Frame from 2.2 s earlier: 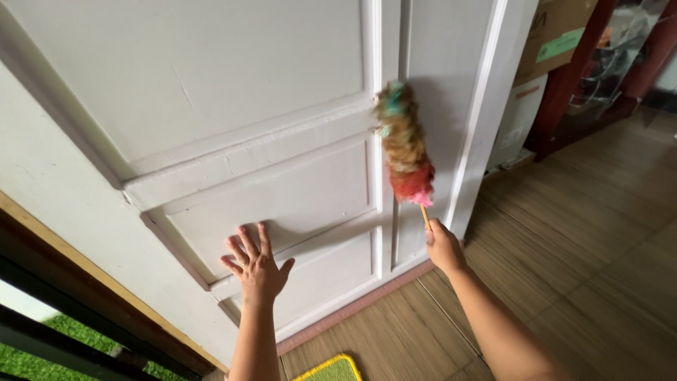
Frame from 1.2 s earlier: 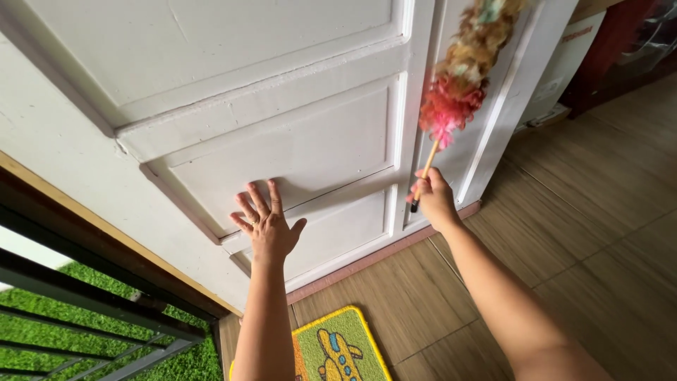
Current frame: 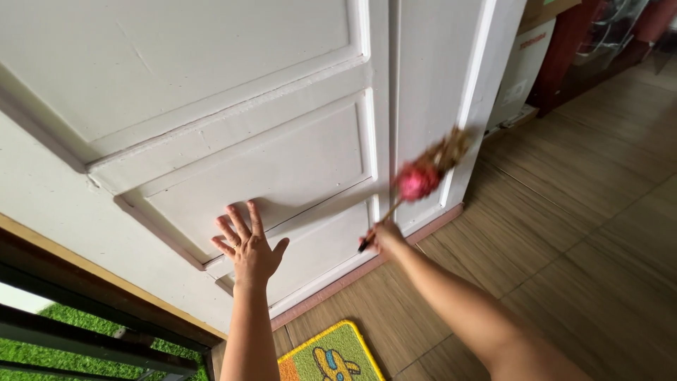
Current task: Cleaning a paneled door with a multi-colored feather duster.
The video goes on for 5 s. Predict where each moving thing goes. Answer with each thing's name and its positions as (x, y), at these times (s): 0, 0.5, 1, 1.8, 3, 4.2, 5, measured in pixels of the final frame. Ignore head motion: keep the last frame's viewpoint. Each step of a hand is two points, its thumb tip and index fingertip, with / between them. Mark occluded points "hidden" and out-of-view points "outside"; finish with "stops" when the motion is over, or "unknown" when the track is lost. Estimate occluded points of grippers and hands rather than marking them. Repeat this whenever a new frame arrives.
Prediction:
multi-colored feather duster: (421, 178) (409, 115) (418, 171) (417, 178) (420, 215) (438, 210) (403, 217)
right hand: (375, 221)/(372, 224) (363, 195)/(360, 199) (370, 205)/(365, 210) (369, 215)/(364, 218) (382, 250)/(380, 250) (433, 205)/(433, 211) (405, 197)/(405, 201)

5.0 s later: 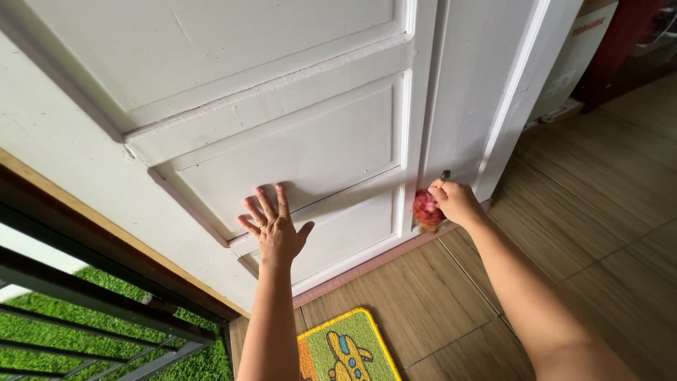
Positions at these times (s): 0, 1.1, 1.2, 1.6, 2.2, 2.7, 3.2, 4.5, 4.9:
multi-colored feather duster: (427, 207) (524, 109) (533, 95) (571, 10) (527, 35) (463, 43) (473, 47) (528, 2) outside
right hand: (431, 188)/(431, 192) outside/(659, 118) outside/(655, 126) outside/(648, 114) (474, 143)/(480, 116) (448, 152)/(451, 137) (446, 153)/(443, 141) (495, 132)/(494, 115) (488, 129)/(485, 116)

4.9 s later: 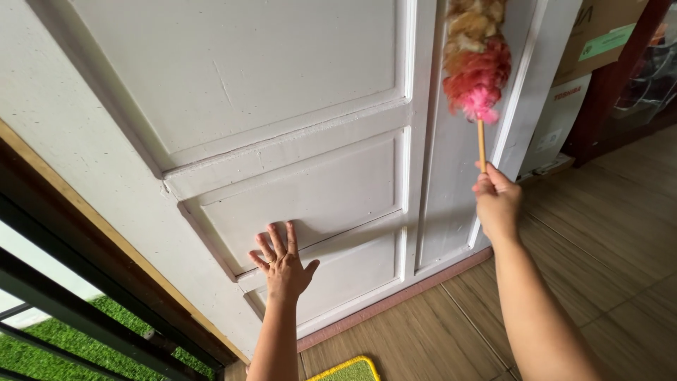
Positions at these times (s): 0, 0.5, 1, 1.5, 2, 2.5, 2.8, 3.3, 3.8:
multi-colored feather duster: (476, 69) (370, 87) (372, 85) (240, 124) (242, 119) (402, 83) (243, 182) (354, 116) (245, 90)
left hand: (319, 262)/(288, 223) (322, 271)/(290, 223) (273, 249)/(220, 221) (273, 262)/(230, 221) (276, 261)/(230, 222) (278, 262)/(235, 221) (278, 262)/(234, 222) stops
right hand: (483, 176)/(479, 164) (424, 193)/(421, 178) (380, 203)/(374, 190) (326, 220)/(319, 208) (320, 230)/(311, 213) (389, 197)/(383, 191) (338, 245)/(335, 240) (359, 226)/(354, 222) (373, 142)/(362, 131)

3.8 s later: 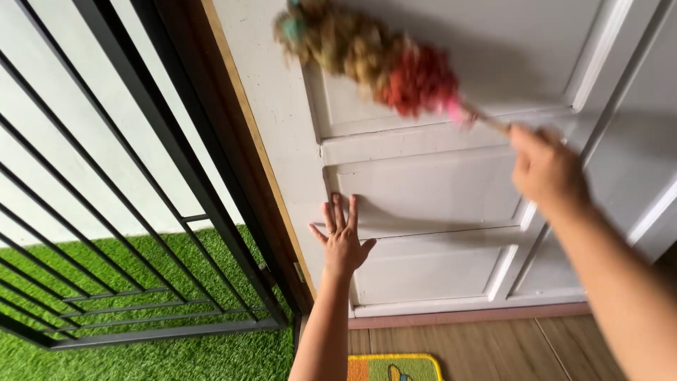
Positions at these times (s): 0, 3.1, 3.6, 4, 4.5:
multi-colored feather duster: (404, 74) (626, 151) (430, 153) (618, 198) (463, 229)
left hand: (376, 245)/(351, 198) (378, 239)/(350, 199) (381, 240)/(352, 199) (379, 240)/(354, 196) (362, 219)/(331, 197)
right hand: (522, 152)/(513, 138) outside (557, 181)/(544, 173) (634, 291)/(637, 280) (523, 258)/(520, 247)

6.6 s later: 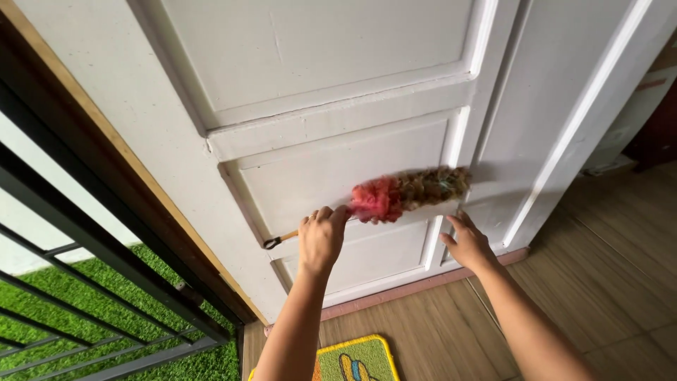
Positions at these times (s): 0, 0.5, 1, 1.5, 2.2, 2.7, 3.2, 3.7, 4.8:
multi-colored feather duster: (383, 198) (388, 192) (393, 203) (379, 222) (405, 168) (316, 188) (407, 188) (384, 226) (361, 239)
left hand: (348, 216)/(347, 214) (347, 213)/(344, 207) (350, 215)/(348, 213) (344, 223)/(342, 222) (362, 199)/(358, 194) (279, 220)/(275, 221) (370, 224)/(364, 223) (347, 245)/(342, 243) (331, 258)/(324, 258)
right hand: (440, 234)/(449, 213) (441, 231)/(451, 209) (447, 234)/(458, 219) (448, 235)/(454, 218) (438, 237)/(443, 224) (440, 232)/(445, 222) (447, 234)/(453, 223) (452, 238)/(458, 230) (449, 249)/(452, 239)

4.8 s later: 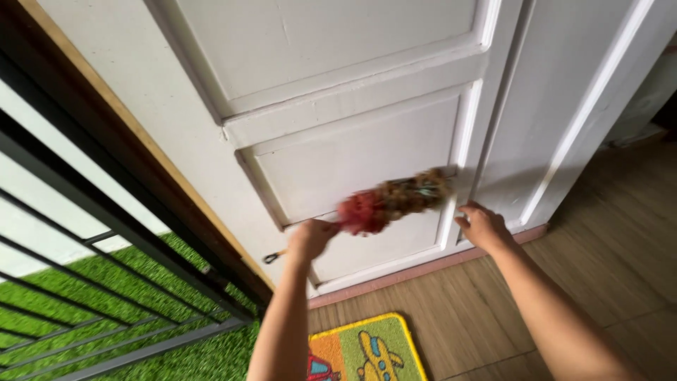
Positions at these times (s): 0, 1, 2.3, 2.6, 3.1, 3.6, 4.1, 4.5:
multi-colored feather duster: (370, 210) (259, 242) (392, 177) (397, 161) (380, 132) (257, 174) (216, 200) (235, 146)
left hand: (342, 227)/(336, 228) (228, 265)/(220, 267) (361, 183)/(355, 188) (364, 170)/(356, 174) (338, 163)/(329, 162) (218, 211)/(212, 215) (183, 239)/(178, 251) (257, 210)/(261, 205)
right hand: (457, 218)/(460, 209) (432, 223)/(435, 214) (461, 210)/(477, 184) (456, 209)/(468, 184) (450, 209)/(458, 187) (435, 209)/(443, 187) (428, 195)/(435, 182) (394, 214)/(396, 204)

